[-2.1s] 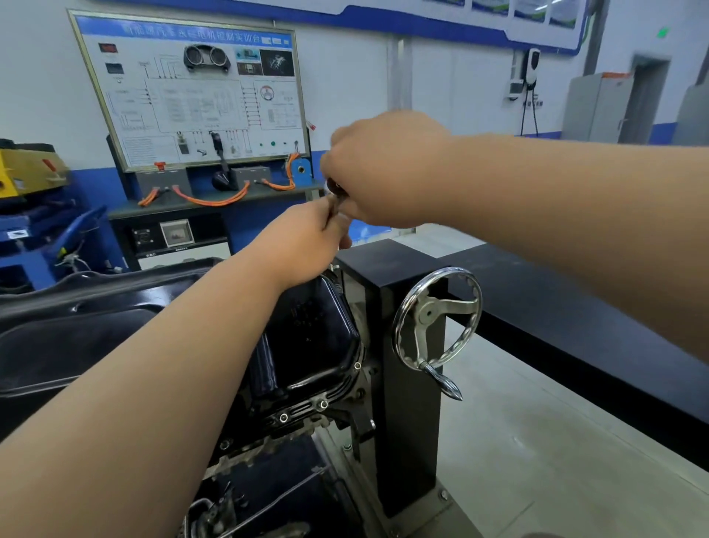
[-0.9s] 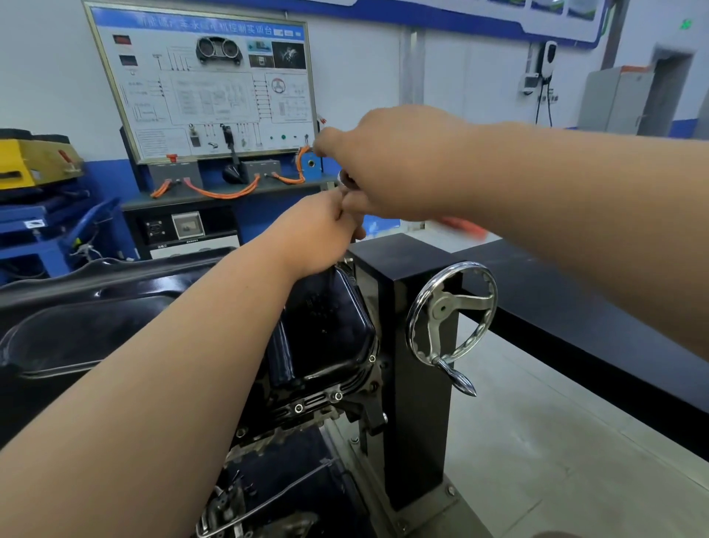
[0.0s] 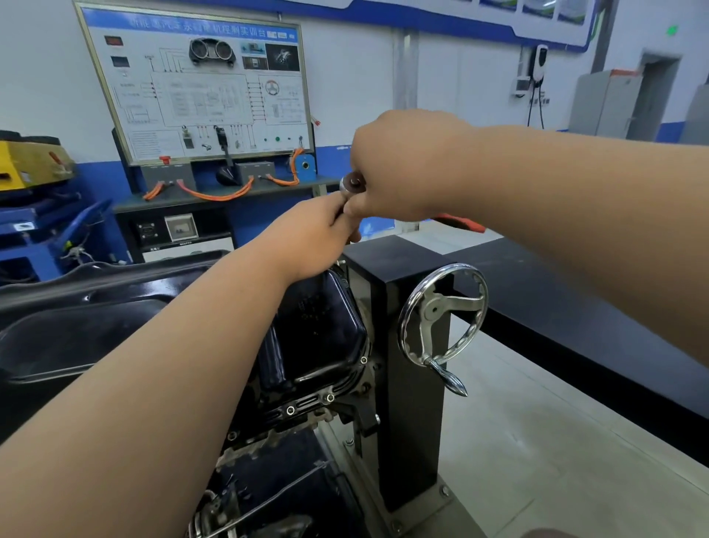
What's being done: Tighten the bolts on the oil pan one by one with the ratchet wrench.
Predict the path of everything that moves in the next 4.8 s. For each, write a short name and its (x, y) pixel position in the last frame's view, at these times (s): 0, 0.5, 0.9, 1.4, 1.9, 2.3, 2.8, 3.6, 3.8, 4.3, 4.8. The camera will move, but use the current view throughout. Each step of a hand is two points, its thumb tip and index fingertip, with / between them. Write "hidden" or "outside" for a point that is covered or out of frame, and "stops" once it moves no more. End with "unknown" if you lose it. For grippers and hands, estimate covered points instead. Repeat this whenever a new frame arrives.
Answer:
ratchet wrench with red handle: (401, 202) (405, 232) (417, 228) (461, 290) (473, 328) (480, 356) (500, 366) (435, 417) (456, 312) (434, 336) (424, 316)
left hand: (355, 203)/(359, 229) (352, 208)/(355, 227) (357, 211)/(354, 228) (403, 287)/(392, 304) (400, 310)/(401, 317) (400, 332)/(394, 355) (408, 328)/(404, 352) (403, 353)/(428, 369) (410, 349)/(406, 380) (421, 341)/(420, 367) (415, 335)/(406, 356)
right hand: (347, 194)/(387, 186) (358, 180)/(378, 177) (349, 180)/(385, 182) (370, 251)/(433, 250) (377, 280)/(438, 286) (383, 318)/(438, 319) (399, 314)/(458, 318) (396, 334)/(473, 360) (420, 351)/(426, 332) (434, 334)/(449, 324) (422, 319)/(437, 304)

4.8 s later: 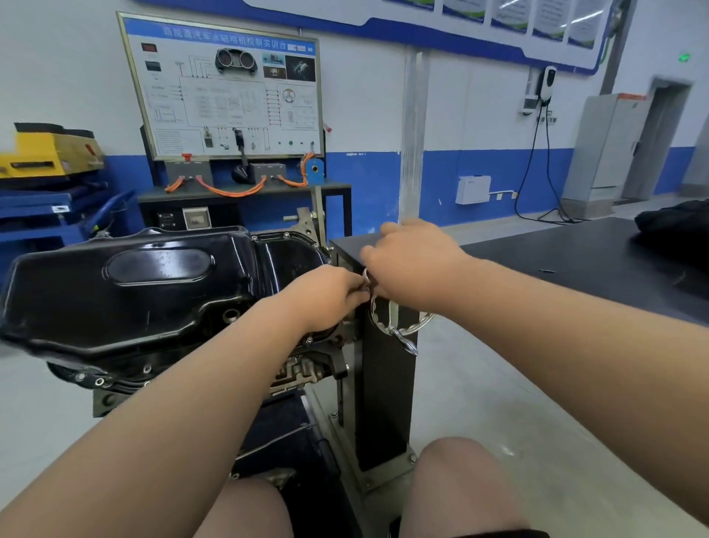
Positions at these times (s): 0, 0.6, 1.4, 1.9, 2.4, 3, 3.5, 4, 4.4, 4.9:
ratchet wrench with red handle: (371, 275) (392, 259) (370, 280) (387, 252) (379, 249) (362, 328) (345, 322) (354, 328) (398, 317) (349, 318)
left hand: (367, 290)/(361, 305) (369, 297)/(359, 306) (368, 294)/(357, 307) (371, 291)/(357, 305) (368, 289)/(350, 300) (345, 293)/(349, 305) (348, 297)/(350, 309) (348, 300)/(350, 309) (357, 290)/(359, 301) (354, 291)/(363, 304)
right hand: (366, 274)/(377, 265) (376, 280)/(374, 268) (358, 287)/(386, 281) (378, 270)/(373, 264) (365, 269)/(373, 268) (342, 265)/(375, 284) (343, 267)/(384, 294) (344, 274)/(385, 291) (352, 272)/(389, 275) (345, 266)/(382, 281)

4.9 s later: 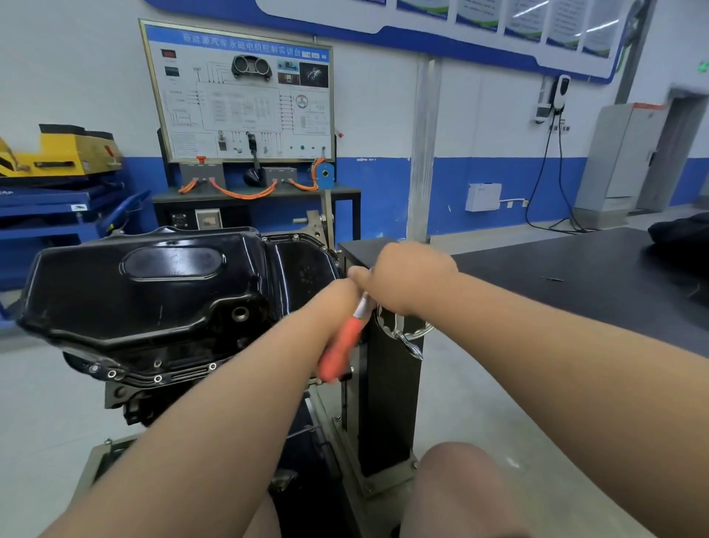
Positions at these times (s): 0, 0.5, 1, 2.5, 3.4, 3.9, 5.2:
ratchet wrench with red handle: (354, 319) (394, 327) (395, 323) (408, 319) (370, 275) (349, 329) (377, 259)
left hand: (361, 294)/(368, 306) (373, 290)/(361, 296) (364, 290)/(358, 294) (363, 296)/(361, 307) (366, 293)/(366, 305) (353, 311)/(359, 321) (368, 298)/(368, 314)
right hand: (352, 268)/(388, 284) (353, 277)/(394, 288) (355, 270)/(398, 282) (364, 281)/(396, 287) (367, 278)/(393, 279) (348, 284)/(385, 303) (367, 279)/(366, 275)

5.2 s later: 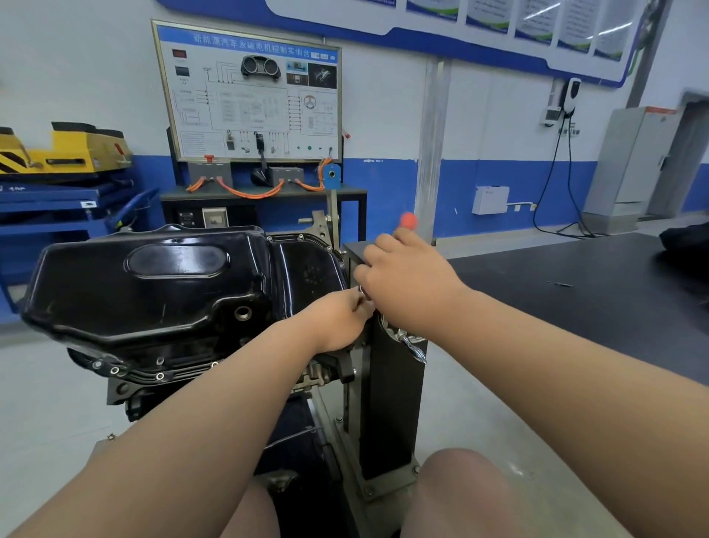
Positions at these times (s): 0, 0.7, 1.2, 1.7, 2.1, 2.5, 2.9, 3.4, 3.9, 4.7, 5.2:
ratchet wrench with red handle: (382, 261) (371, 341) (342, 338) (355, 335) (408, 317) (389, 261) (395, 260) (387, 253) (383, 253) (374, 287) (394, 266)
left hand: (372, 300)/(372, 316) (355, 305)/(358, 319) (337, 310)/(341, 315) (357, 310)/(350, 316) (359, 307)/(355, 304) (366, 305)/(358, 295) (366, 315)/(360, 311) (369, 311)/(363, 304) (364, 317)/(359, 316) (370, 313)/(360, 323) (367, 314)/(361, 314)
right hand: (372, 281)/(371, 276) (348, 281)/(390, 295) (337, 288)/(385, 301) (347, 286)/(395, 291) (358, 275)/(384, 278) (372, 269)/(372, 256) (382, 276)/(378, 262) (388, 270)/(375, 260) (378, 278)/(369, 266) (377, 287)/(389, 281) (376, 278)/(370, 271)

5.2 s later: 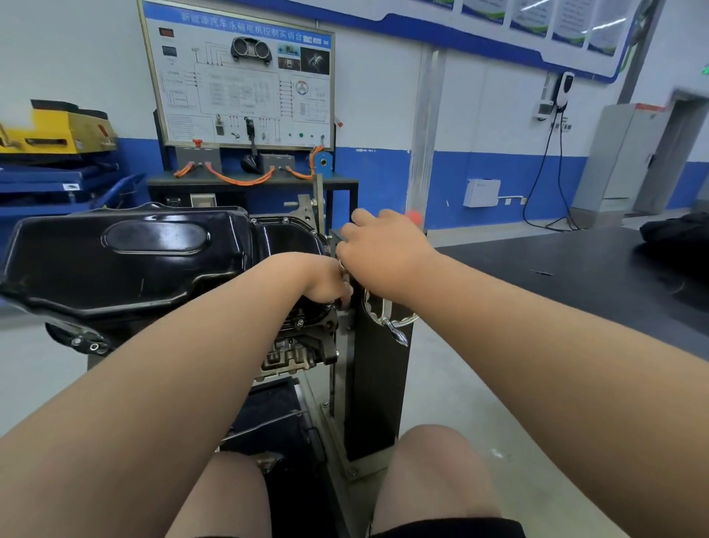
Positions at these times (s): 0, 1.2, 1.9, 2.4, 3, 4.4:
ratchet wrench with red handle: (374, 247) (359, 318) (396, 300) (388, 261) (387, 263) (363, 329)
left hand: (348, 295)/(343, 295) (342, 280)/(337, 289) (354, 283)/(344, 295) (359, 286)/(359, 289) (357, 287)/(354, 294) (321, 312)/(336, 319)
right hand: (355, 258)/(350, 252) (333, 270)/(368, 271) (344, 271)/(373, 271) (360, 268)/(365, 260) (351, 271)/(364, 257) (341, 338)/(345, 312)

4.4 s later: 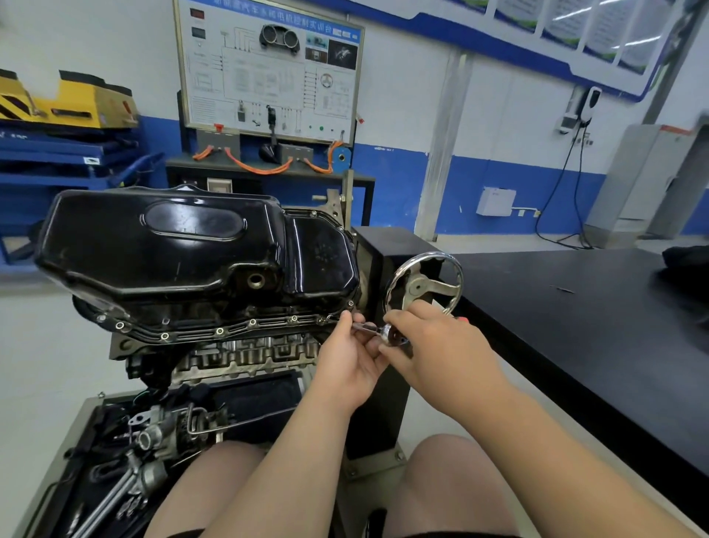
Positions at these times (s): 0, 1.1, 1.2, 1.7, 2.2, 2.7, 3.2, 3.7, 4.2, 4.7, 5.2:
ratchet wrench with red handle: (393, 333) (383, 261) (386, 278) (388, 261) (383, 280) (408, 332) (371, 343) (370, 337) (395, 330) (376, 297) (363, 284)
left hand: (349, 311)/(365, 319) (337, 297)/(357, 305) (334, 293)/(356, 299) (355, 284)/(372, 292) (361, 284)/(381, 285) (365, 283)/(384, 284) (361, 286)/(384, 286) (358, 288)/(381, 284) (349, 287)/(371, 285) (356, 290)/(373, 294) (347, 288)/(362, 292)
right hand: (375, 340)/(378, 314) (367, 306)/(345, 284) (353, 300)/(354, 280) (376, 286)/(364, 271) (364, 288)/(381, 275) (359, 291)/(395, 300) (348, 287)/(390, 312) (349, 280)/(395, 302) (354, 293)/(386, 290) (372, 301)/(384, 286) (353, 289)/(367, 278)

